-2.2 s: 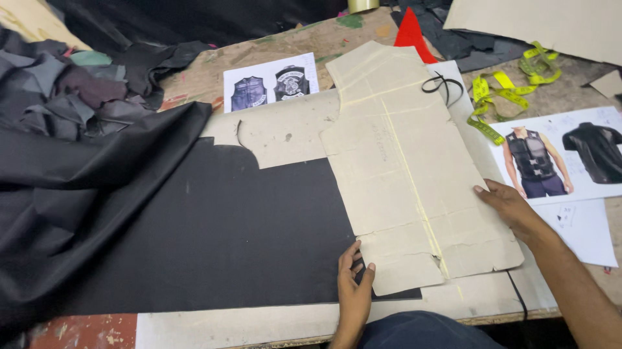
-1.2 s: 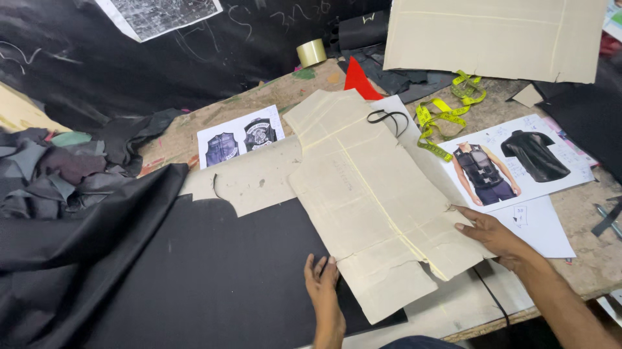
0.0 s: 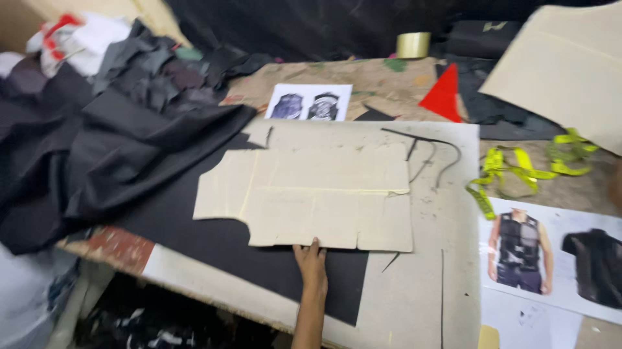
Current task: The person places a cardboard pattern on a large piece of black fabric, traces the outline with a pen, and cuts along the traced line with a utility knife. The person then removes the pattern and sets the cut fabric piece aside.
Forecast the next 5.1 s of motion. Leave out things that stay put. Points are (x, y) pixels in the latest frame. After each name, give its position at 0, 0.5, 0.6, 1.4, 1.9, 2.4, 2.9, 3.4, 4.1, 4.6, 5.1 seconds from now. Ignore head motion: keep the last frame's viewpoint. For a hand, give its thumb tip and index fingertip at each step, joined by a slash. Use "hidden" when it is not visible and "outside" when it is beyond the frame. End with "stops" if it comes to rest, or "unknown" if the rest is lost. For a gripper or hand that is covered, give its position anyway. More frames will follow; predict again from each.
narrow cardboard vest pattern with green printed back: (311, 197) (318, 184) (317, 181) (307, 184) stops
wide beige cardboard vest pattern: (578, 73) (490, 147) (472, 163) (316, 293) (319, 296) (328, 294) (325, 291) (326, 292) (324, 292) (327, 295) (331, 293)
left hand: (316, 240)/(297, 232) (309, 231)/(293, 228) (307, 229)/(290, 229) (203, 319)/(183, 294) (249, 270)/(233, 251) (268, 234)/(266, 229) (264, 234)/(270, 222) (265, 233)/(275, 221) (264, 233)/(277, 221) (266, 236)/(272, 227) (271, 242)/(274, 229)

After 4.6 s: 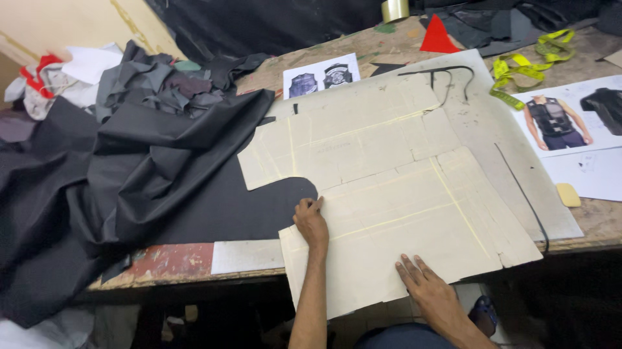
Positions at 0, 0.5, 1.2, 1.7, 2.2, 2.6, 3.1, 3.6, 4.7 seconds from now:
wide beige cardboard vest pattern: (403, 228) (403, 227) (406, 231) (407, 230) (401, 231) (400, 234) (413, 229) (441, 209) (425, 193)
yellow tailor's chalk: (569, 195) (569, 195) (569, 195) (569, 195) (569, 195) (569, 195) (569, 195) (569, 195) (443, 155)
left hand: (317, 205)/(321, 196) (324, 210)/(323, 197) (324, 218)/(325, 204) (321, 223)/(324, 206) (358, 212)/(343, 192) (359, 211)/(342, 191) (418, 186)/(413, 160) (424, 179)/(425, 171) (430, 182)/(431, 175)
right hand: (421, 292)/(398, 261) (421, 284)/(400, 261) (423, 287)/(401, 265) (428, 288)/(400, 268) (420, 290)/(399, 268) (426, 224)/(418, 210) (435, 189)/(436, 171) (444, 206)/(445, 184) (446, 181)/(453, 165)

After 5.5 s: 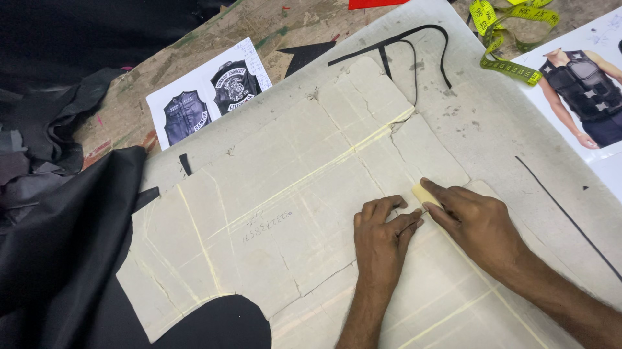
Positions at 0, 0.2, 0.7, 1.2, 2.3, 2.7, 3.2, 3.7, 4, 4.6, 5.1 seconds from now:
yellow tailor's chalk: (425, 195) (425, 194) (408, 178) (386, 153) (337, 92) (326, 71) (478, 106) (429, 192) (427, 190) (385, 144) (353, 103)
right hand: (428, 212)/(425, 180) (428, 213)/(426, 181) (416, 196)/(411, 166) (394, 168)/(391, 142) (342, 102)/(339, 81) (330, 82)/(327, 63) (474, 112)/(481, 82) (435, 203)/(437, 173) (430, 200)/(430, 172) (391, 154)/(389, 130) (358, 111)/(355, 89)

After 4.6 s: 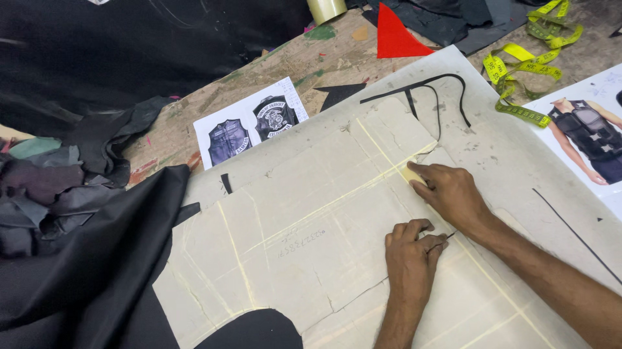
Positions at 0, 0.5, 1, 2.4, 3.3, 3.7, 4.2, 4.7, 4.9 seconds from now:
yellow tailor's chalk: (412, 175) (379, 140) (353, 104) (404, 94) (406, 145) (411, 179) (383, 148) (355, 117) (353, 105)
right hand: (413, 185)/(411, 164) (382, 146)/(380, 127) (360, 103)/(359, 88) (375, 118)/(352, 115) (416, 141)/(419, 122) (415, 181)/(412, 159) (389, 152)/(385, 132) (365, 123)/(361, 106) (361, 105)/(360, 85)

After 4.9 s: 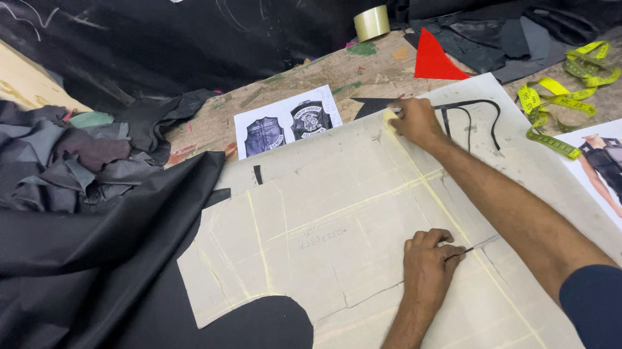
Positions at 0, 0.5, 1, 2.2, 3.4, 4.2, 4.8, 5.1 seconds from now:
narrow cardboard vest pattern with green printed back: (348, 218) (348, 218) (348, 218) (348, 218) (344, 214) (347, 224) (349, 224) (330, 223)
wide beige cardboard vest pattern: (479, 313) (479, 313) (450, 337) hidden (539, 59) stops
yellow tailor's chalk: (391, 117) outside hidden outside stops
left hand: (464, 257)/(463, 250) (457, 245)/(457, 239) (386, 348)/(366, 323) (497, 214)/(459, 174) (252, 206)/(245, 192) (251, 195)/(254, 192) (252, 187)/(251, 186) (225, 177)/(224, 172)
right hand: (393, 120)/(394, 102) (611, 228)/outside (564, 301)/(587, 290) unknown

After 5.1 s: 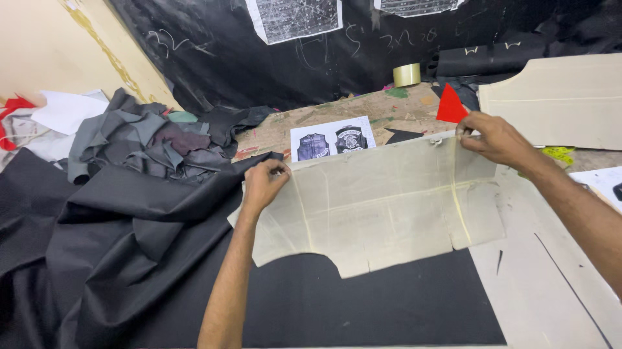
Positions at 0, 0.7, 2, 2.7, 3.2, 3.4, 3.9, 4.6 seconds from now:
narrow cardboard vest pattern with green printed back: (369, 208) (395, 248) (379, 265) (378, 256) (378, 253) stops
left hand: (288, 173)/(287, 169) (305, 301)/(305, 296) (304, 329)/(306, 326) (305, 317)/(306, 313) stops
right hand: (461, 140)/(461, 134) (507, 298)/(500, 285) (494, 318)/(476, 305) (491, 311)/(475, 299) stops

